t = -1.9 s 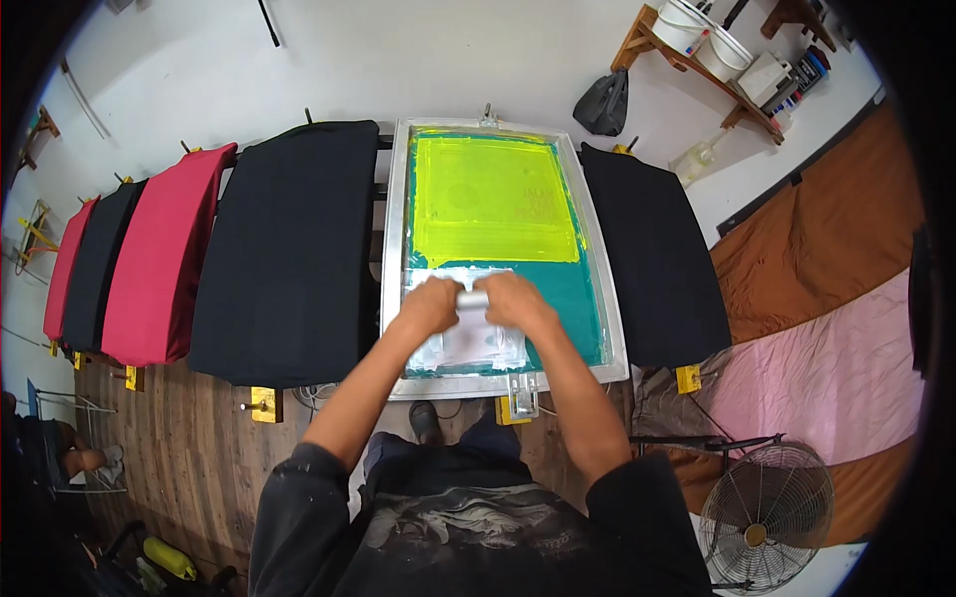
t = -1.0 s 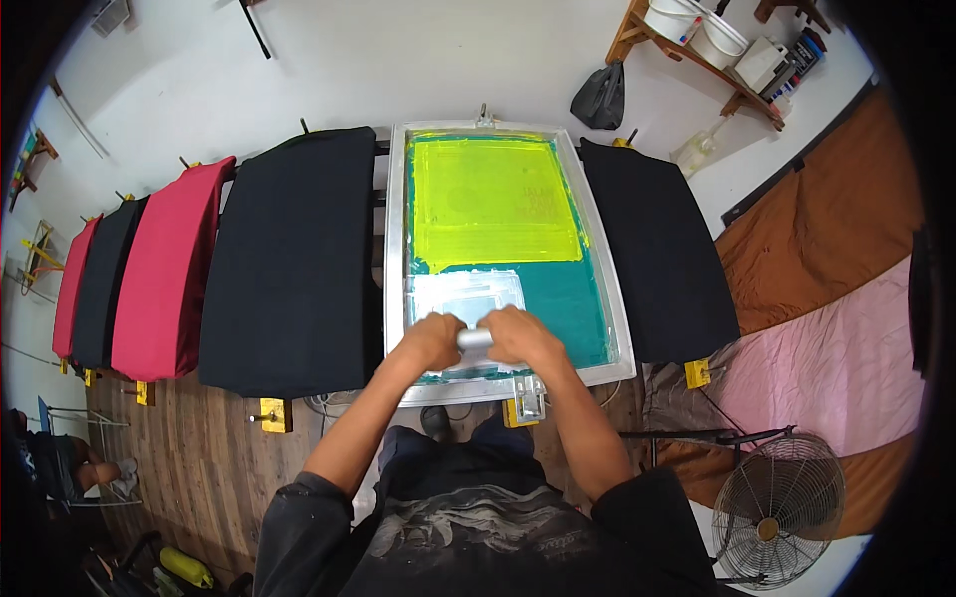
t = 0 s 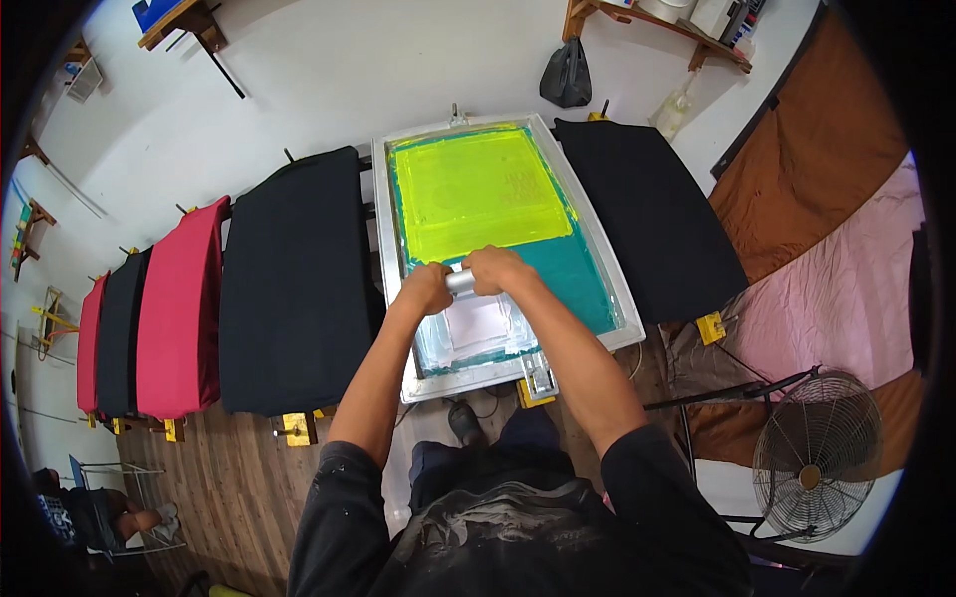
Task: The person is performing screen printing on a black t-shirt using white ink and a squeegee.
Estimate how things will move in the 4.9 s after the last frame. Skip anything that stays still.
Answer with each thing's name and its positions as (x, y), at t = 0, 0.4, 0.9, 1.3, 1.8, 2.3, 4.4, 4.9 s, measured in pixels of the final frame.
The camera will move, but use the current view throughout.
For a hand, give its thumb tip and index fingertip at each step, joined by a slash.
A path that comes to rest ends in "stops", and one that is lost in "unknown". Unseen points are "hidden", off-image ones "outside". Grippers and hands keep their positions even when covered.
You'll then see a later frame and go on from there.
metal-handled squeegee: (460, 282) (473, 325) (479, 366) (478, 376) (262, 406) stops
aluminium-framed printing screen: (496, 248) (496, 248) (496, 248) (496, 248) (489, 246) (487, 244) (315, 265) (285, 284)
left hand: (441, 298)/(450, 283) (453, 339)/(465, 320) (466, 393)/(472, 352) (477, 412)/(461, 369) (379, 355)/(385, 374) (391, 365)/(395, 372) (226, 387)/(232, 381) (211, 388)/(217, 392)
right hand: (485, 289)/(470, 279) (500, 329)/(484, 317) (504, 379)/(484, 349) (562, 358)/(557, 323) (603, 323)/(612, 311) (617, 302)/(609, 310) (501, 346)/(499, 350) (431, 345)/(429, 351)

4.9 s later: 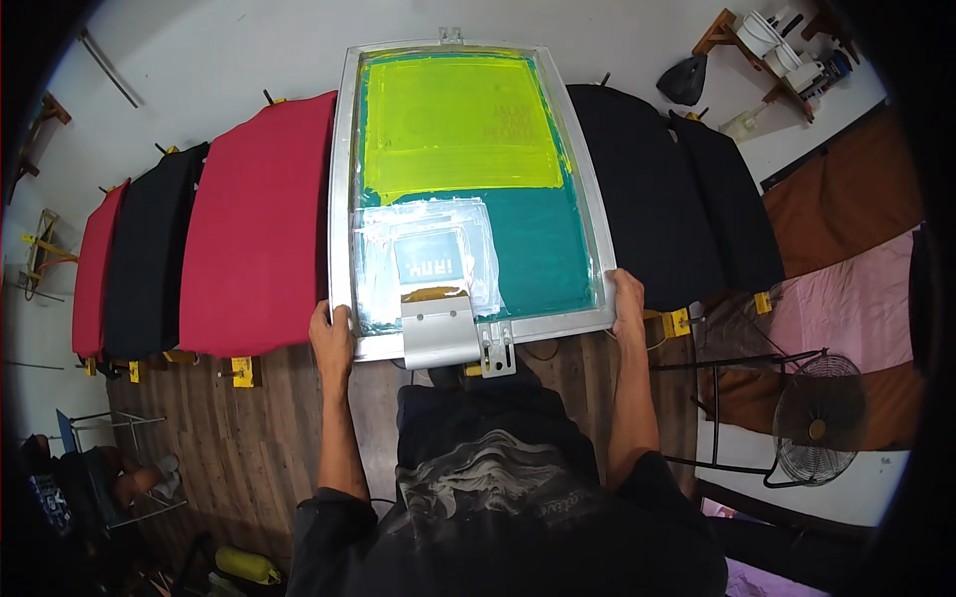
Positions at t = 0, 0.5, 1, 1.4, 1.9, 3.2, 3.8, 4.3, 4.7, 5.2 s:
metal-handled squeegee: (439, 327) (439, 327) (439, 327) (439, 327) (439, 327) (443, 322) (451, 308) (419, 258) (396, 236) (404, 281)
left hand: (341, 306)/(340, 312) (340, 300)/(341, 307) (340, 301)/(340, 306) (332, 306)/(339, 314) (341, 312)/(345, 317) (365, 319)/(341, 289) (431, 321)/(440, 288) (392, 272)/(405, 258) (372, 252)/(387, 237) (379, 296)/(392, 276)
right hand: (612, 272)/(603, 277) (604, 271)/(595, 274) (599, 276)/(590, 278) (593, 284)/(585, 281) (592, 280)/(585, 278) (468, 367)/(453, 309) (469, 323)/(451, 287) (441, 266)/(429, 255) (417, 248)/(408, 236) (428, 285)/(416, 274)

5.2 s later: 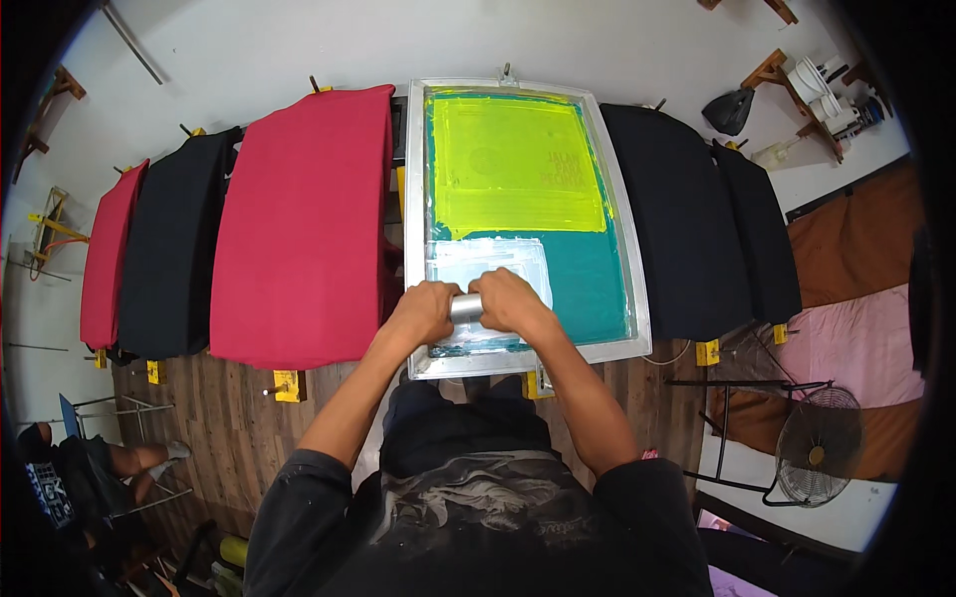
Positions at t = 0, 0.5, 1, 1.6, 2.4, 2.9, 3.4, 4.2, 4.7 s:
metal-handled squeegee: (466, 307) (498, 273) (505, 268) (514, 305) (516, 311) (512, 309) (497, 322) (500, 268) (494, 276)
left hand: (441, 321)/(453, 301) (477, 291)/(484, 277) (483, 281)/(494, 266) (487, 318)/(495, 304) (512, 320)/(512, 302) (494, 327)/(514, 292) (472, 347)/(484, 306) (471, 278)/(481, 265) (471, 290)/(480, 274)
right hand: (490, 313)/(477, 300) (522, 283)/(508, 273) (530, 279)/(514, 262) (535, 317)/(523, 307) (528, 329)/(520, 300) (529, 316)/(522, 293) (496, 330)/(495, 311) (517, 282)/(502, 265) (515, 289)/(502, 270)

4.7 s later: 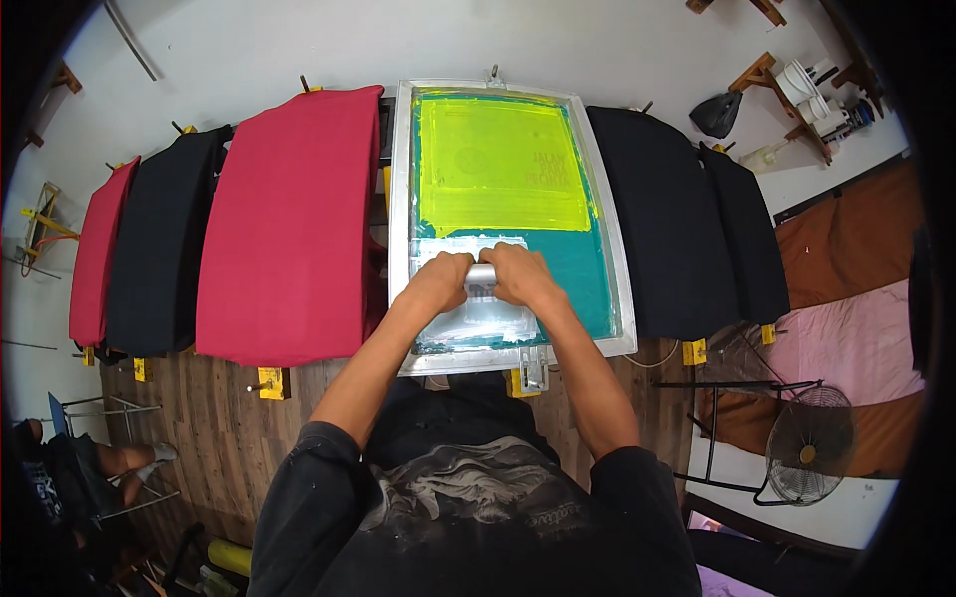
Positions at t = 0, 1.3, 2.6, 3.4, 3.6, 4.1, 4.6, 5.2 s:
metal-handled squeegee: (480, 275) (488, 273) (481, 311) (479, 264) (478, 268) (464, 279) (473, 279) (494, 268)
left hand: (456, 287)/(466, 272) (459, 286)/(472, 273) (455, 319)/(473, 296) (454, 275)/(465, 260) (453, 280)/(467, 265) (445, 289)/(465, 267) (449, 289)/(468, 268) (463, 282)/(473, 268)
right hand: (500, 287)/(487, 268) (505, 285)/(493, 267) (500, 319)/(488, 295) (502, 273)/(488, 259) (502, 277)/(488, 262) (490, 286)/(480, 267) (497, 288)/(485, 268) (509, 278)/(495, 262)

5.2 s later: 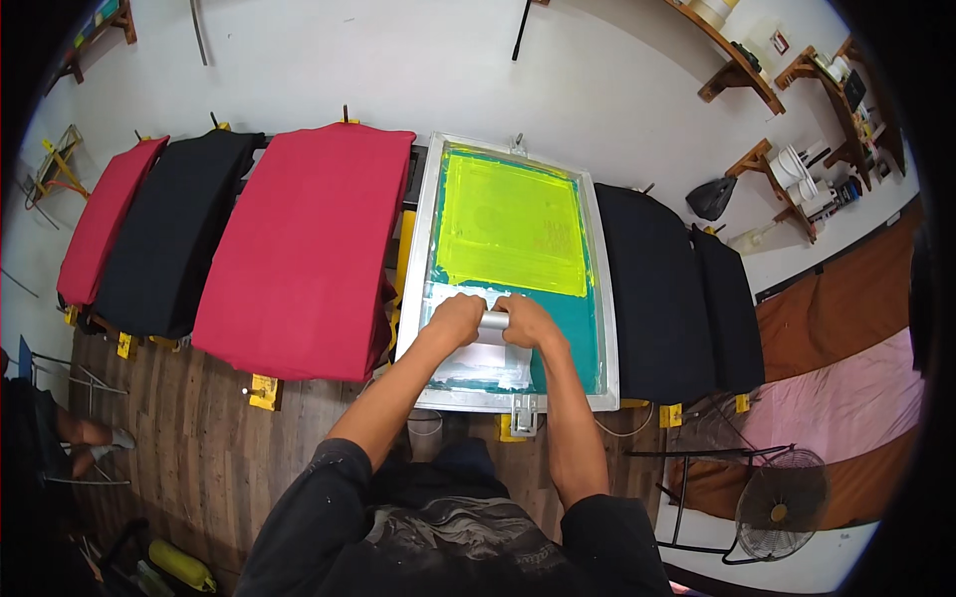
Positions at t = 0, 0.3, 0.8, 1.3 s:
metal-handled squeegee: (494, 321) (489, 322) (487, 374) (485, 379)
left hand: (465, 330)/(475, 318) (461, 330)/(476, 318) (464, 375)/(478, 365) (460, 379)/(479, 357)
right hand: (507, 331)/(495, 316) (508, 333)/(496, 319) (506, 379)/(494, 360) (504, 390)/(493, 363)

